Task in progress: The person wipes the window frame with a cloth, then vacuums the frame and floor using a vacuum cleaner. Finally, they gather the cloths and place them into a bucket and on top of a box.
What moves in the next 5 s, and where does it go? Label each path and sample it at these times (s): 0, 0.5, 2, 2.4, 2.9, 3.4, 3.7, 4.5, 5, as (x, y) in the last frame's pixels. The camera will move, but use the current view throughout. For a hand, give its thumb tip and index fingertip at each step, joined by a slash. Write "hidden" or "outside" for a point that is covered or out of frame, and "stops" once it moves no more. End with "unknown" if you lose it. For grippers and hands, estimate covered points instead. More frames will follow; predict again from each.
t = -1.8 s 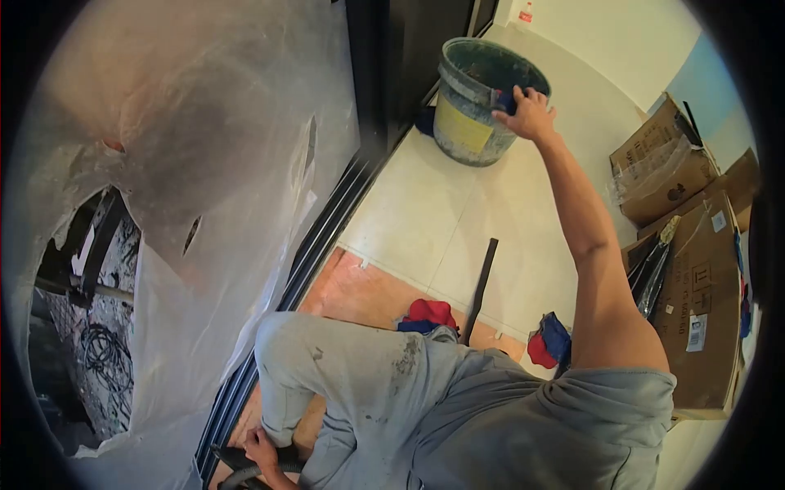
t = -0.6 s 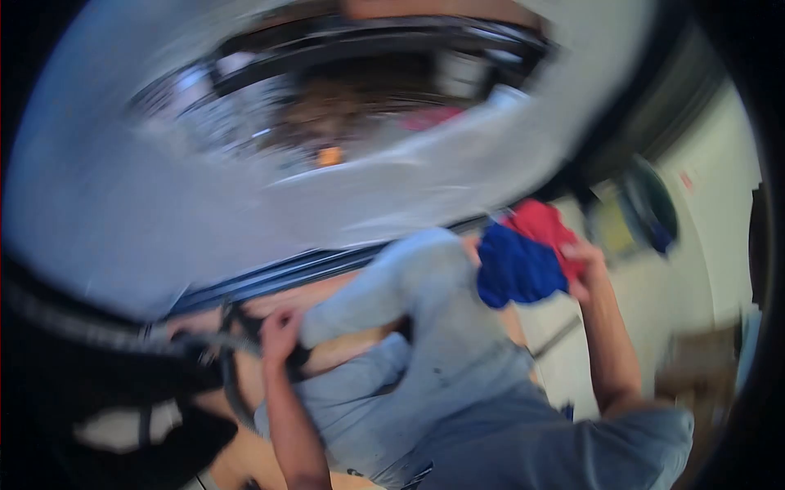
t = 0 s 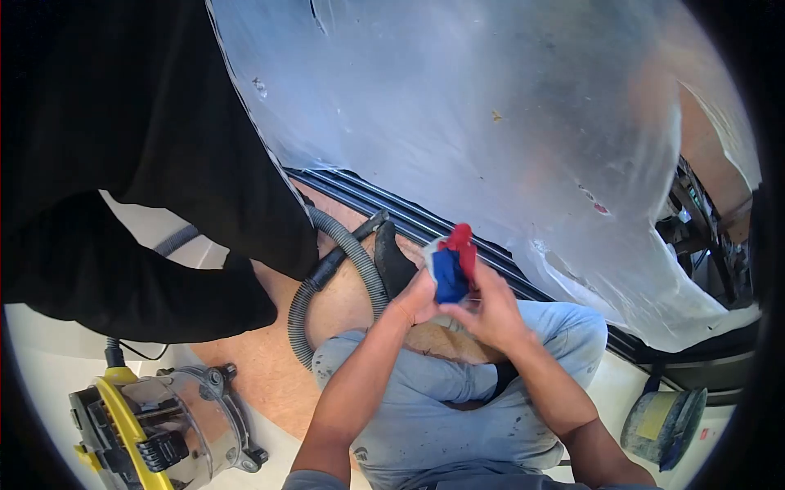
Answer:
red, blue and grey cloth: (451, 266) (451, 229) (311, 150) (424, 214) (408, 213) (370, 201) (314, 171) (352, 177) (339, 188)
left hand: (448, 245)/(476, 257) (460, 255)/(447, 263) (458, 279)/(449, 271) (423, 237)/(415, 242) (402, 229)/(373, 204) (392, 225)/(383, 211) (391, 225)/(383, 209) (399, 227)/(381, 210) (401, 227)/(381, 209)
right hand: (455, 297)/(469, 258) (469, 239)/(459, 227) (323, 158)/(322, 155) (438, 223)/(435, 217) (417, 222)/(418, 214) (382, 209)/(379, 202) (324, 178)/(324, 172) (362, 184)/(356, 180) (346, 187)/(342, 185)

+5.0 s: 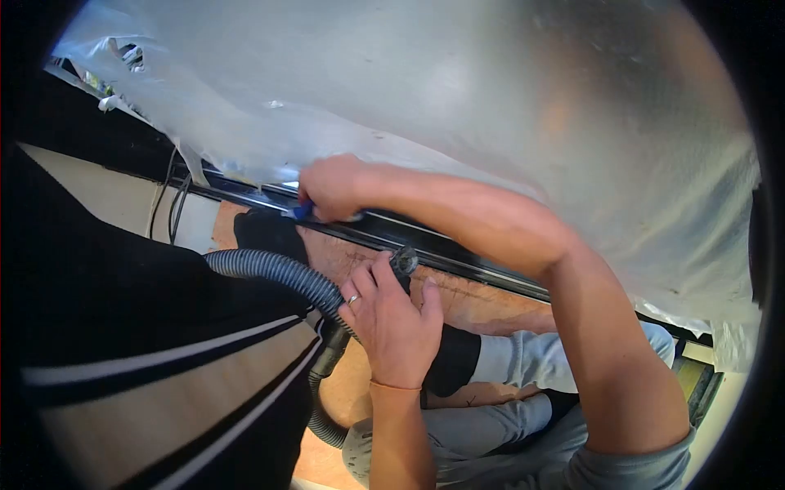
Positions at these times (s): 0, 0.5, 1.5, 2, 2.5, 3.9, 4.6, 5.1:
red, blue and grey cloth: (302, 211) (241, 179) (691, 389) (642, 399) (642, 336) (567, 297) (515, 253) (571, 284)
left hand: (427, 286)/(385, 256) (425, 291)/(386, 261) (484, 302)/(470, 282) (524, 333)/(520, 327) (618, 344)/(620, 299) (531, 352)/(507, 346) stops
right hand: (313, 208)/(305, 202) (226, 167)/(236, 163) (693, 394)/(689, 392) (639, 407)/(643, 396) (646, 345)/(646, 339) (581, 304)/(580, 287) (526, 263)/(523, 246) (583, 283)/(581, 277)

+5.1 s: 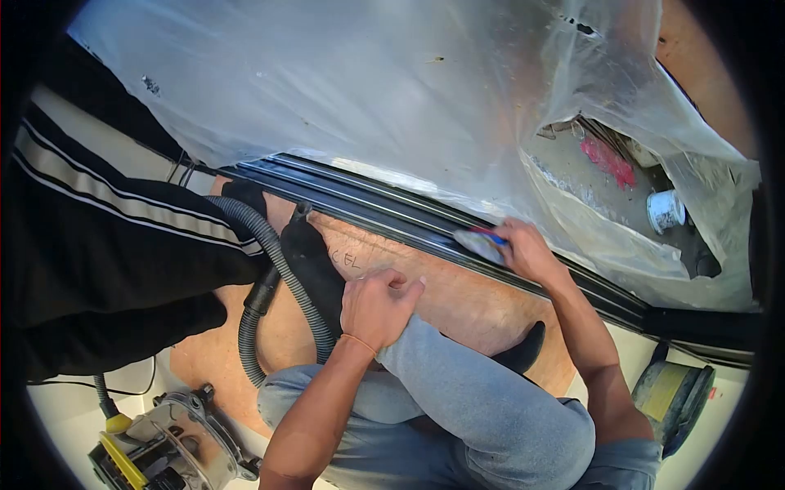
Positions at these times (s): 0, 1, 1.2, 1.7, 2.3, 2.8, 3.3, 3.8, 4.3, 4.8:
red, blue and grey cloth: (483, 244) (341, 196) (270, 161) (400, 223) (229, 151) (397, 220) (239, 167) (424, 213) (238, 157) (610, 327)
left hand: (419, 283)/(402, 286) (423, 281)/(403, 290) (421, 285)/(400, 293) (421, 287)/(401, 293) (429, 284)/(411, 280) (429, 281)/(411, 289) (427, 284)/(410, 287) (429, 284)/(413, 290) (428, 290)/(419, 282) (422, 299)/(413, 300)
right hand: (496, 243)/(494, 238) (356, 208)/(344, 204) (285, 164)/(281, 155) (416, 234)/(401, 223) (229, 151)/(233, 147) (405, 228)/(396, 215) (245, 169)/(245, 162) (436, 219)/(426, 210) (252, 159)/(252, 156) (615, 325)/(614, 314)

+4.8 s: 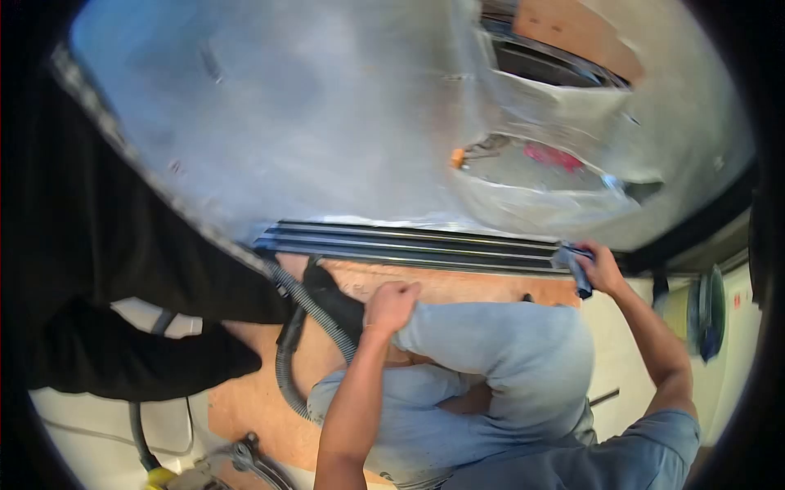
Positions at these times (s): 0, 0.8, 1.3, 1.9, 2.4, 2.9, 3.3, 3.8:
red, blue and grey cloth: (575, 265) (597, 342) (617, 290) (612, 257) (530, 249) (330, 216) (555, 247) (579, 264)
left hand: (417, 287)/(412, 296) (397, 313)/(392, 311) (431, 314)/(421, 318) (445, 310)/(435, 317) (451, 306)/(446, 319) stops
right hand: (577, 261)/(574, 254) (596, 339)/(600, 328) (619, 293)/(617, 288) (616, 261)/(618, 258) (531, 244)/(533, 236) (337, 220)/(342, 218) (554, 257)/(554, 246) (577, 266)/(583, 262)

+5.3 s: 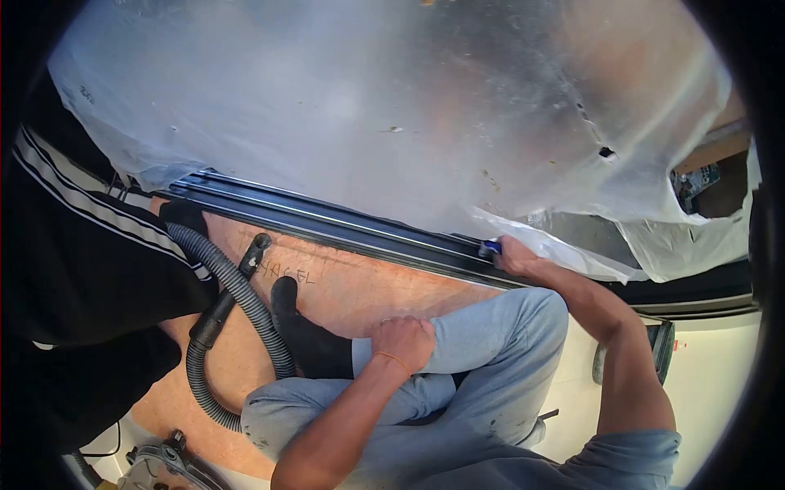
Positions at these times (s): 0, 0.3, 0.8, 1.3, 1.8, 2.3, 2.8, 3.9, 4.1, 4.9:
red, blue and grey cloth: (489, 249) (386, 223) (228, 169) (394, 251) (235, 177) (289, 197) (229, 189) (453, 362) (590, 373) (568, 383)
left hand: (421, 321)/(410, 332) (422, 320)/(412, 329) (425, 319)/(415, 330) (424, 319)/(414, 329) (423, 318)/(416, 332) (424, 318)/(417, 333) (427, 320)/(422, 333) (433, 326)/(429, 320) (431, 320)/(406, 322) (413, 320)/(383, 319)
right hand: (497, 255)/(497, 247) (396, 227)/(396, 217) (231, 170)/(239, 165) (405, 254)/(404, 241) (239, 181)/(247, 174) (293, 199)/(295, 192) (229, 189)/(235, 184) (474, 373)/(459, 342) (604, 382)/(583, 370) (573, 385)/(565, 390)

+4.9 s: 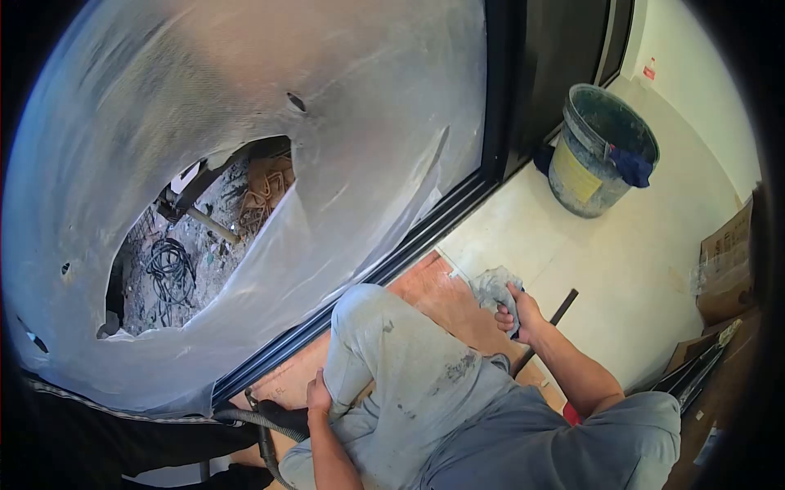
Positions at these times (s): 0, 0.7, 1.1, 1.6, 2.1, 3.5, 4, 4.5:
red, blue and grey cloth: (497, 292) (502, 270) (492, 204) (462, 197) (450, 218) (478, 193) (457, 206) (412, 251)
right hand: (508, 286)/(500, 301) (504, 267)/(502, 274) (485, 203)/(484, 202) (464, 187)/(469, 192) (444, 211)/(449, 212) (473, 193)/(481, 194) (453, 209)/(460, 208) (406, 247)/(408, 248)

